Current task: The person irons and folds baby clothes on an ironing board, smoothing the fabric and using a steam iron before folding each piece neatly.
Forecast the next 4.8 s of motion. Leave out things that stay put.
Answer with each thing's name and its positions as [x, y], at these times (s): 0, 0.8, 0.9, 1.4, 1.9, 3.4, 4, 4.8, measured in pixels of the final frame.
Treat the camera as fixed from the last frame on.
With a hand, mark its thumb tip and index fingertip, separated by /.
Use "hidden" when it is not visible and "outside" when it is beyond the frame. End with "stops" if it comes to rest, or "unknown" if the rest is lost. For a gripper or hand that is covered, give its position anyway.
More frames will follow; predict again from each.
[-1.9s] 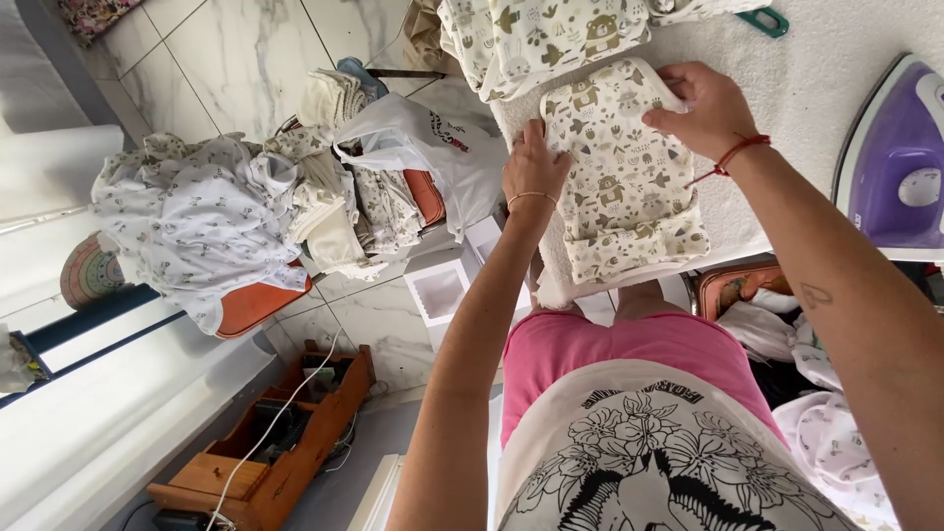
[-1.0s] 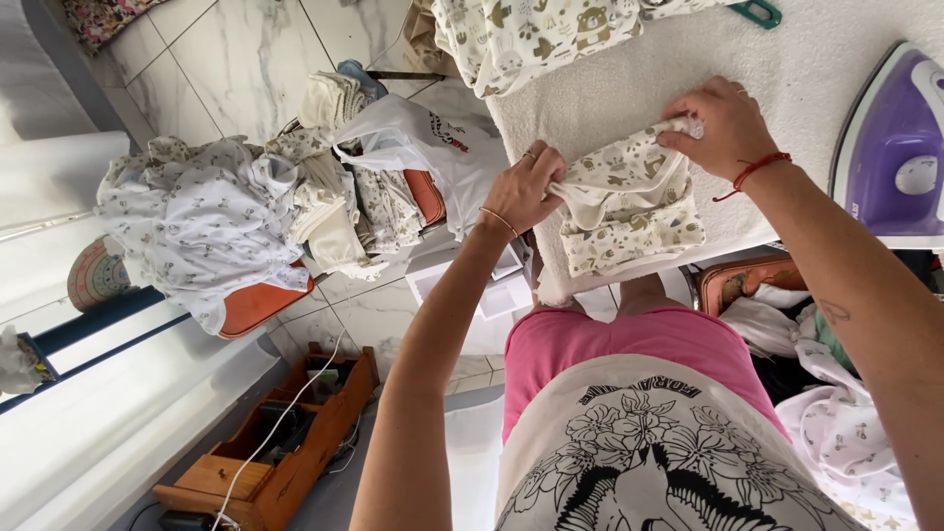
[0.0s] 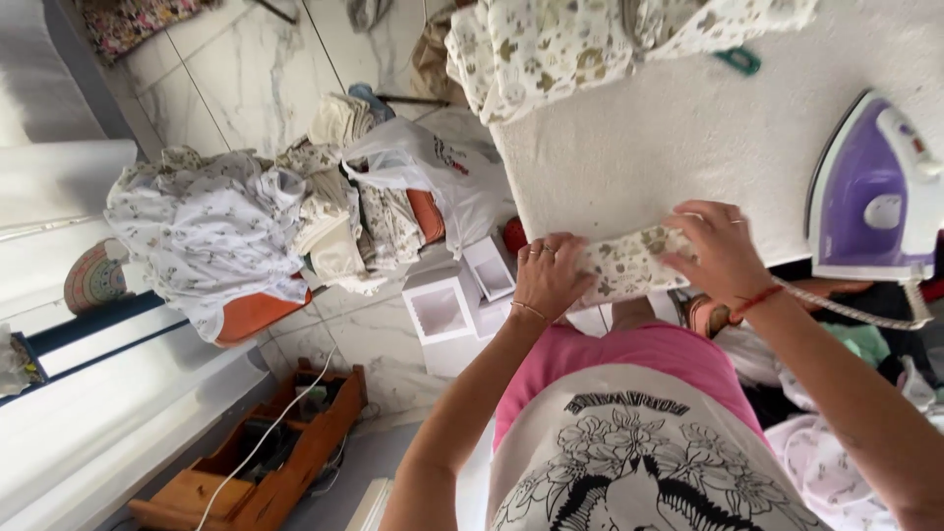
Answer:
cream bear-print baby garment: [631, 264] outside outside stops
white baby wrap top with small prints: hidden hidden hidden hidden [140, 237] [559, 460] [680, 311] [667, 329]
left hand: [591, 273]/[581, 244] [625, 62]/[657, 13] [557, 110]/[574, 84] [233, 293]/[226, 285] [149, 228]/[163, 229] [522, 433]/[505, 429] [665, 339]/[621, 346] [669, 310]/[611, 353]
right hand: [660, 259]/[666, 224] [808, 18]/outside [796, 51]/[782, 10] [364, 331]/[354, 335] [356, 308]/[355, 306] [606, 437]/[612, 433] [665, 342]/[694, 335] [684, 325]/[695, 334]

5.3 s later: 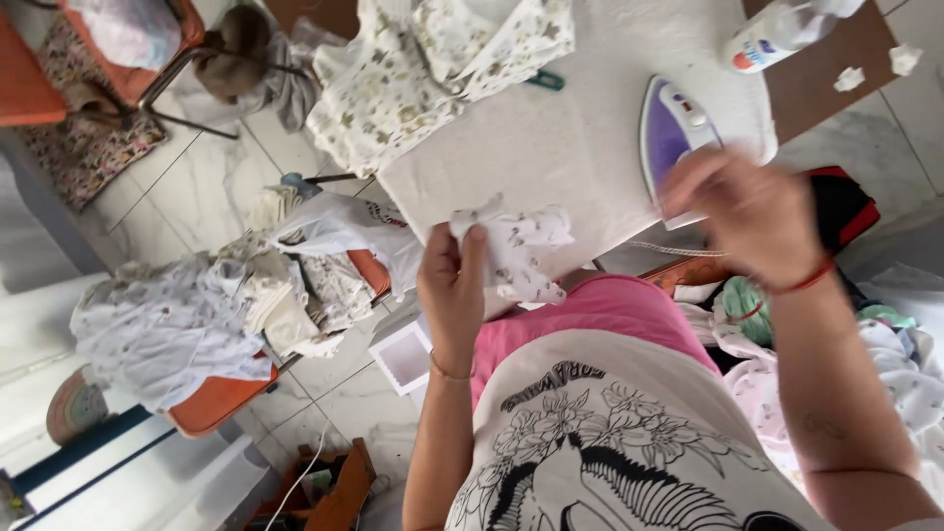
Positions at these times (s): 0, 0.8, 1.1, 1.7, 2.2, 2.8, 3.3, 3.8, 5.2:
white baby wrap top with small prints: [509, 251] [578, 180] [497, 227] [482, 260] [516, 196] [506, 169] [517, 176] [522, 181] [501, 187]
left hand: [476, 230]/[476, 257] [530, 240]/[550, 222] [455, 263]/[439, 289] [408, 290]/[392, 283] [406, 212]/[391, 202] [535, 244]/[532, 238] [498, 231]/[460, 194] [451, 245]/[460, 239] [505, 207]/[507, 191]
right hand: [679, 184]/[676, 202] [642, 248]/[662, 165] [597, 213]/[585, 188] [562, 217]/[556, 214] [626, 87]/[626, 86] [671, 134]/[682, 116] [577, 195]/[581, 190] [568, 245]/[553, 237] [701, 131]/[730, 167]

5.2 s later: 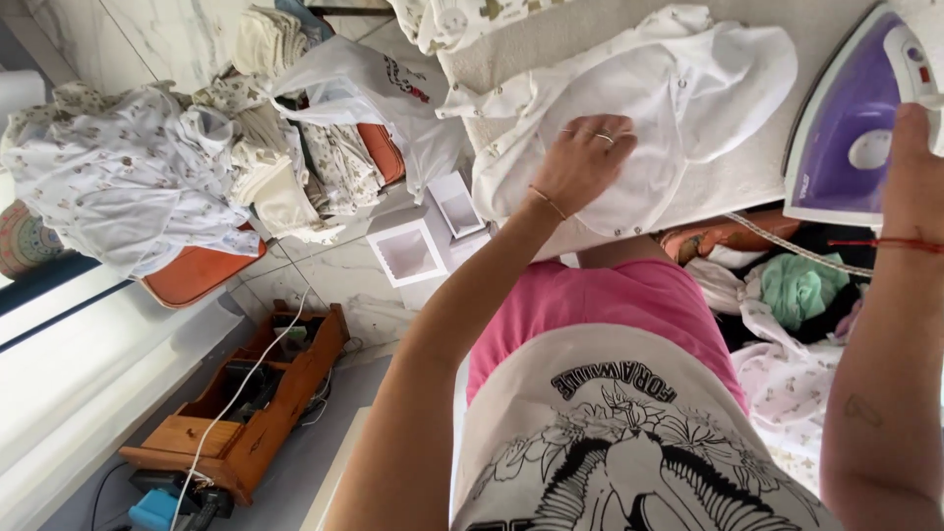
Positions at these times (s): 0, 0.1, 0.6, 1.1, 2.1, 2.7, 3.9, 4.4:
white baby wrap top with small prints: [619, 121] [627, 128] [612, 122] [601, 111] [649, 122] [623, 126] [591, 120] [594, 120]
purple and white steam iron: [866, 125] [868, 133] [651, 192] [612, 174] [619, 199] [641, 164] [589, 198] [612, 140]
left hand: [613, 149]/[629, 131] [634, 182]/[653, 139] [576, 88]/[560, 49] [540, 56]/[532, 66] [742, 36]/[659, 43] [716, 33]/[728, 19] [491, 82]/[478, 106] [496, 86]/[489, 98]
right hand: [907, 107]/[908, 163] [913, 116]/[910, 152] [674, 200]/[693, 164] [610, 168]/[629, 123] [615, 198]/[638, 151] [652, 157]/[675, 119] [576, 198]/[579, 152] [603, 155]/[598, 109]

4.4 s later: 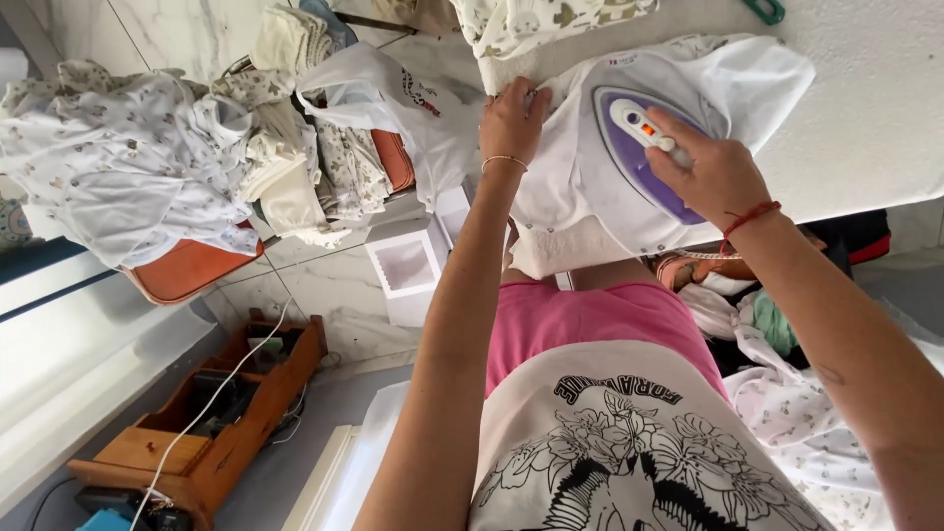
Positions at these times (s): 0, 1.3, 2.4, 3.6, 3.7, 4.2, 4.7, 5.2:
white baby wrap top with small prints: [634, 133] [642, 125] [685, 123] [665, 131] [666, 132] [685, 128] [676, 137] [658, 145]
purple and white steam iron: [652, 152] [620, 164] [681, 174] [652, 192] [666, 195] [852, 192] [859, 177] [868, 161]
left hand: [543, 93]/[532, 105] [521, 186]/[504, 183] [715, 41]/[743, 36] [532, 190]/[530, 190] [550, 191]/[549, 186] [696, 223]/[688, 212] [630, 211]/[625, 206] [603, 221]/[601, 217]
right hand: [652, 162]/[649, 119] [621, 154]/[636, 116] [715, 163]/[740, 124] [649, 195]/[647, 143] [674, 196]/[677, 145] [905, 187]/[936, 139] unknown

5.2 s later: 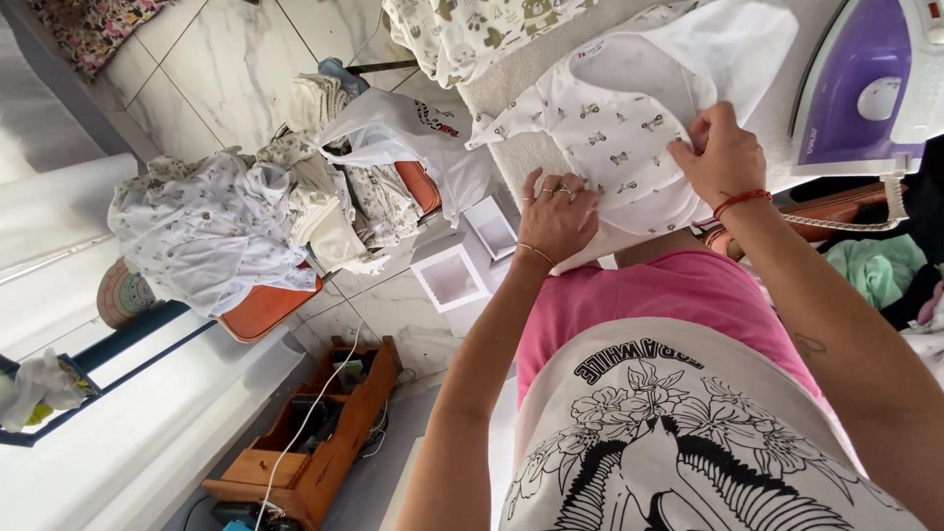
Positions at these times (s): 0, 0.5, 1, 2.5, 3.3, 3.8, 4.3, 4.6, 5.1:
white baby wrap top with small prints: [634, 121] [632, 122] [638, 119] [618, 97] [625, 106] [635, 108] [637, 115] [638, 112] [648, 107]
purple and white steam iron: [867, 89] [867, 89] [867, 89] [600, 145] [612, 124] [619, 143] [614, 121] [622, 145] [670, 145]
left hand: [592, 207]/[587, 204] [611, 202]/[598, 201] [584, 101]/[584, 65] [508, 94]/[502, 105] [504, 93]/[500, 111] [507, 92]/[504, 107] [508, 93]/[503, 108] [510, 93]/[504, 108] [509, 130]/[507, 114]
right hand: [673, 148]/[693, 136] [674, 168]/[690, 162] [717, 142]/[741, 79] [589, 144]/[609, 97] [598, 138]/[608, 93] [609, 170]/[604, 125] [609, 145]/[601, 100] [603, 161]/[605, 114] [659, 142]/[675, 90]

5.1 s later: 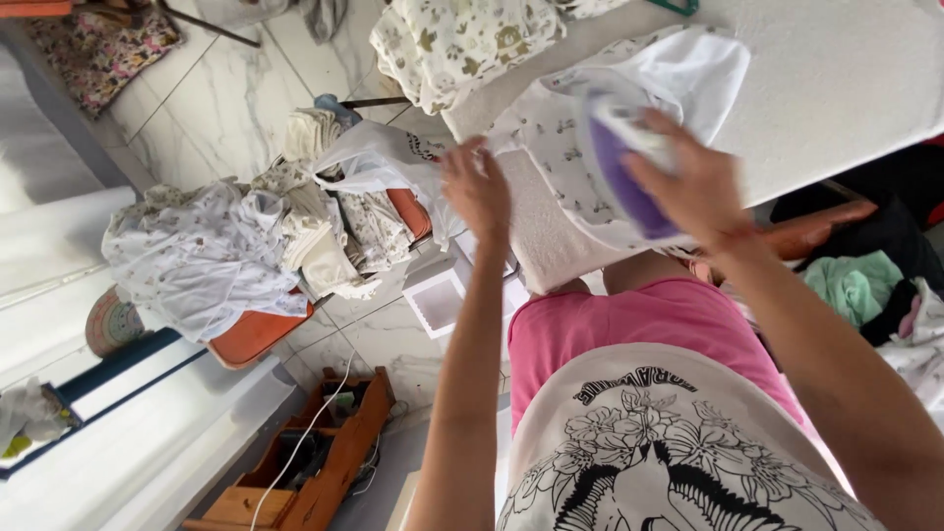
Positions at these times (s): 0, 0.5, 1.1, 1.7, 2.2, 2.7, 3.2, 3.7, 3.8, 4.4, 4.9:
white baby wrap top with small prints: [612, 125] [621, 122] [579, 141] [589, 152] [586, 150] [587, 136] [574, 134] [565, 132] stops
purple and white steam iron: [634, 159] [872, 103] [859, 96] [859, 96] [861, 100] [663, 190] [605, 131] [588, 136] [585, 126] [584, 123] [569, 148]
left hand: [490, 152]/[487, 136] [657, 159]/[636, 163] [502, 226]/[491, 217] [565, 178]/[569, 159] [557, 182]/[560, 163] [579, 107]/[569, 105] [561, 115]/[556, 106] [536, 158]/[532, 150] [530, 166]/[526, 155] [523, 178]/[520, 168] [515, 189]/[512, 180]
right hand: [624, 157]/[636, 110] [870, 90]/[937, 44] [631, 172]/[641, 159] [668, 187]/[664, 178] [873, 106]/[901, 111] [661, 195]/[670, 145] [596, 147]/[621, 99] [571, 135]/[601, 88] [573, 136]/[604, 88] [573, 133]/[599, 88] [560, 147]/[582, 100]

